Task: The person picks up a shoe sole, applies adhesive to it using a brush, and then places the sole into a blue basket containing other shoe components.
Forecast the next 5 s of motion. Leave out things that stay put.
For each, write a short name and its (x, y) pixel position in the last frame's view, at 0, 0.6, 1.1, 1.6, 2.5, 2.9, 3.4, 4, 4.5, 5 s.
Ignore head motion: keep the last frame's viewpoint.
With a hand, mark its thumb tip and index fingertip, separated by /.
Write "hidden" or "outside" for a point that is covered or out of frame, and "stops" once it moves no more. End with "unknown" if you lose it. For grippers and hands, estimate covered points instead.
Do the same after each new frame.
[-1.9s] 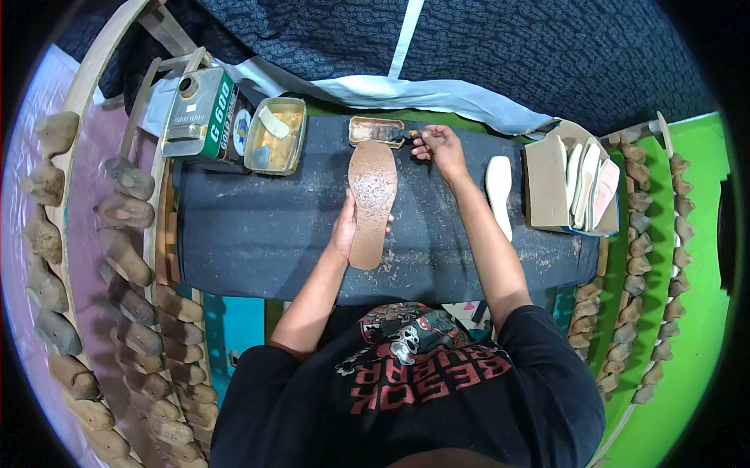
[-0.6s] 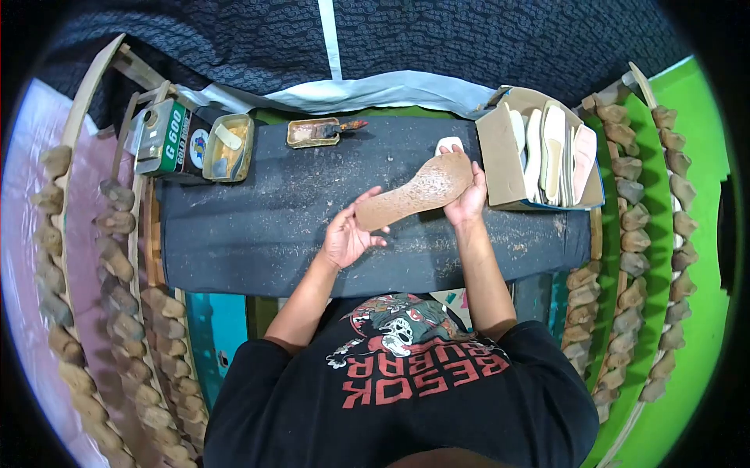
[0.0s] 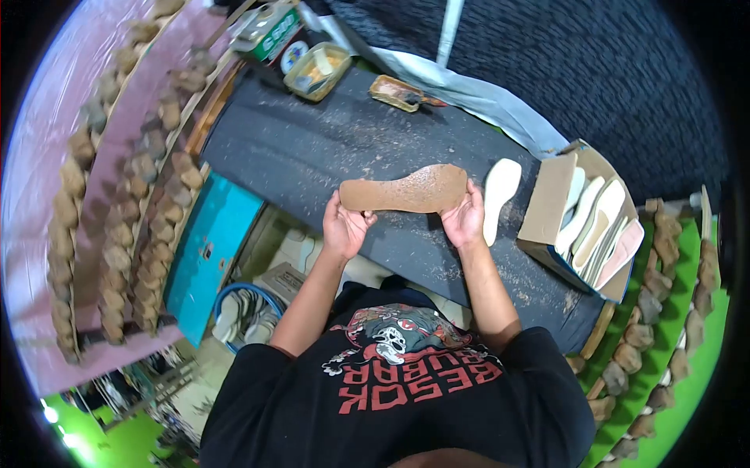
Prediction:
brown and grey shoe sole: (404, 192) (280, 271) (236, 307) (251, 330) (236, 353) (227, 333) (223, 320) stops
left hand: (336, 192)/(359, 183) (232, 291)/(246, 283) (209, 329)/(217, 325) (232, 357)/(242, 354) (221, 363)/(224, 354) (210, 348)/(216, 341) (216, 338)/(209, 334) (230, 338)/(213, 327) stops
right hand: (471, 182)/(450, 168) (310, 234)/(298, 247) (230, 280)/(239, 293) (241, 298)/(251, 306) (235, 352)/(242, 345) (237, 329)/(226, 321) (232, 312)/(225, 307) (236, 317)/(224, 310) (242, 324)/(226, 313) (249, 319)/(236, 310)

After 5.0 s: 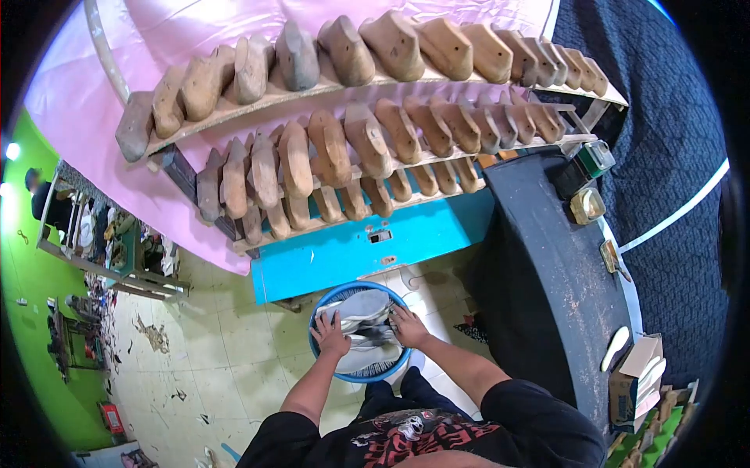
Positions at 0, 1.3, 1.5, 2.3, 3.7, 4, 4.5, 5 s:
left hand: (349, 338)/(336, 311) (380, 355)/(378, 342) (394, 352)/(394, 340) (512, 371)/(514, 362) (605, 339)/(603, 342) (609, 348)/(616, 340) (604, 356)/(612, 341) (624, 336)/(619, 342)
right hand: (400, 334)/(389, 315) (441, 383)/(442, 367) (446, 384)/(446, 368) (540, 395)/(540, 389) (611, 354)/(614, 352) (608, 358)/(617, 360) (604, 358)/(615, 356) (610, 357)/(614, 351)

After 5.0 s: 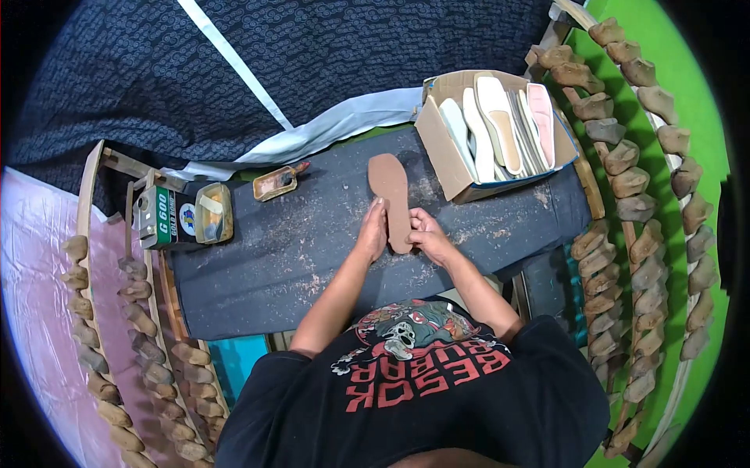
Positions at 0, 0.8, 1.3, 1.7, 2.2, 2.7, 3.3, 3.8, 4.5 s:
brown and white shoe sole: (393, 201) (390, 215) (359, 226) (336, 233) (305, 247) (295, 252) (298, 252) (304, 251) (304, 253)
glue brush with red handle: (294, 173) (294, 173) (294, 173) (294, 173) (288, 174) (261, 178) (271, 174) (266, 180) (265, 180)
left hand: (384, 200)/(396, 195) (379, 211)/(393, 206) (338, 224)/(365, 222) (311, 235)/(339, 232) (279, 251)/(306, 246) (268, 255)/(296, 252) (270, 255)/(298, 252) (277, 254)/(304, 252) (277, 258)/(304, 253)
right hand: (408, 235)/(404, 216) (402, 202)/(400, 207) (372, 205)/(370, 207) (340, 192)/(337, 187) (292, 166)/(295, 163) (258, 168)/(261, 167) (267, 171)/(270, 165) (265, 180)/(265, 175) (263, 179)/(263, 174)

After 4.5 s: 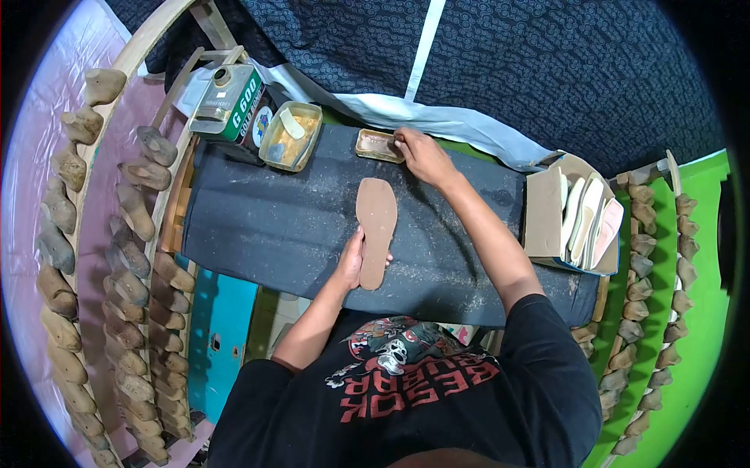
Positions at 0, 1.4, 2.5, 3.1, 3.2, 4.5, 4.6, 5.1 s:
brown and white shoe sole: (376, 232) (425, 228) (428, 230) (431, 233) (431, 233) (417, 221) (417, 223) (404, 232)
glue brush with red handle: (395, 143) (483, 205) (481, 218) (492, 186) (489, 187) (455, 194) (454, 174) (403, 141)
left hand: (359, 226)/(386, 234) (412, 223)/(427, 218) (414, 227)/(430, 221) (413, 230)/(433, 227) (413, 231)/(432, 227) (398, 218)/(423, 218) (400, 220)/(425, 221) (386, 229)/(408, 225)
right hand: (398, 142)/(398, 135) (488, 218)/(492, 207) (479, 224)/(489, 217) (496, 184)/(504, 177) (489, 188)/(497, 180) (456, 199)/(461, 189) (455, 177)/(460, 166) (404, 130)/(408, 127)

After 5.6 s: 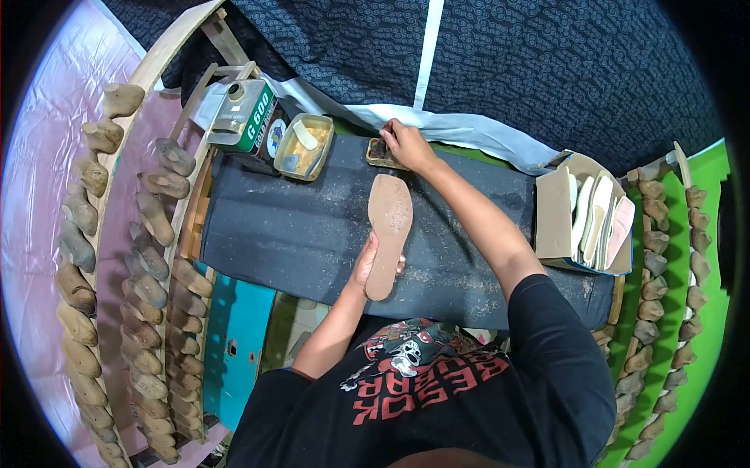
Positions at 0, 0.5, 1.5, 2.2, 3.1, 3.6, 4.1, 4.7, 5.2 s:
brown and white shoe sole: (387, 235) (401, 228) (439, 219) (428, 226) (413, 228) (416, 226) (417, 226) (406, 234) (394, 229)
glue brush with red handle: (383, 145) (415, 135) (471, 163) (452, 178) (428, 199) (429, 201) (419, 170) (405, 150) (392, 146)
left hand: (370, 234)/(392, 229) (384, 224)/(406, 218) (421, 210)/(445, 216) (412, 219)/(435, 219) (401, 223)/(419, 215) (403, 217)/(424, 209) (406, 221)/(422, 213) (392, 229)/(406, 220) (380, 227)/(397, 218)
right hand: (383, 132)/(388, 132) (424, 126)/(427, 126) (477, 165)/(480, 154) (459, 183)/(463, 172) (433, 197)/(435, 188) (433, 208)/(435, 198) (422, 178)/(425, 170) (406, 141)/(410, 139) (393, 130)/(398, 133)

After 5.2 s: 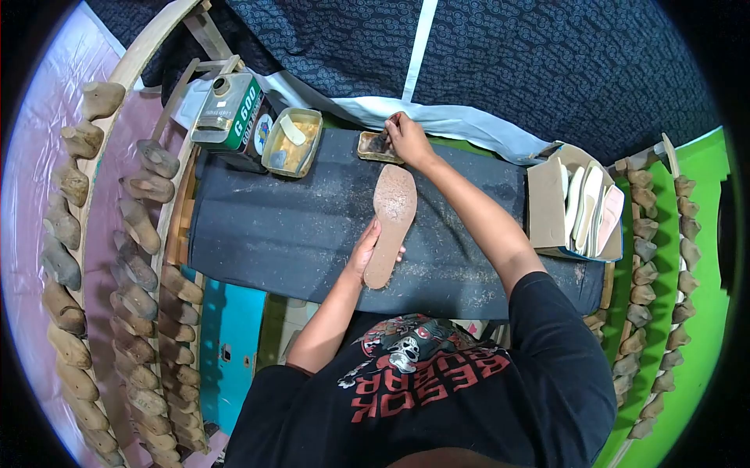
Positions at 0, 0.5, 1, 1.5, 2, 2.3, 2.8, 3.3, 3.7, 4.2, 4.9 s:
brown and white shoe sole: (390, 225) (390, 223) (398, 218) (411, 174) (434, 179) (425, 173) (435, 180) (445, 191) (445, 192) (435, 182) (468, 184)
glue brush with red handle: (384, 139) (384, 139) (415, 123) (446, 169) (474, 165) (462, 226) (472, 213) (476, 193) (476, 190) (480, 214) (515, 190)
left hand: (376, 223)/(392, 213) (375, 219)/(391, 213) (384, 213)/(401, 209) (397, 169)/(417, 163) (423, 171)/(434, 160) (413, 169)/(425, 156) (418, 170)/(428, 156) (434, 184)/(444, 168) (434, 186)/(447, 171) (416, 169)/(424, 156) (459, 171)/(470, 165)
right hand: (386, 122)/(390, 126) (384, 123)/(388, 127) (428, 110)/(427, 113) (454, 177)/(454, 163) (475, 173)/(480, 160) (464, 235)/(468, 222) (473, 218)/(479, 209) (481, 196)/(486, 187) (479, 188)/(486, 180) (489, 207)/(491, 201) (520, 188)/(525, 185)

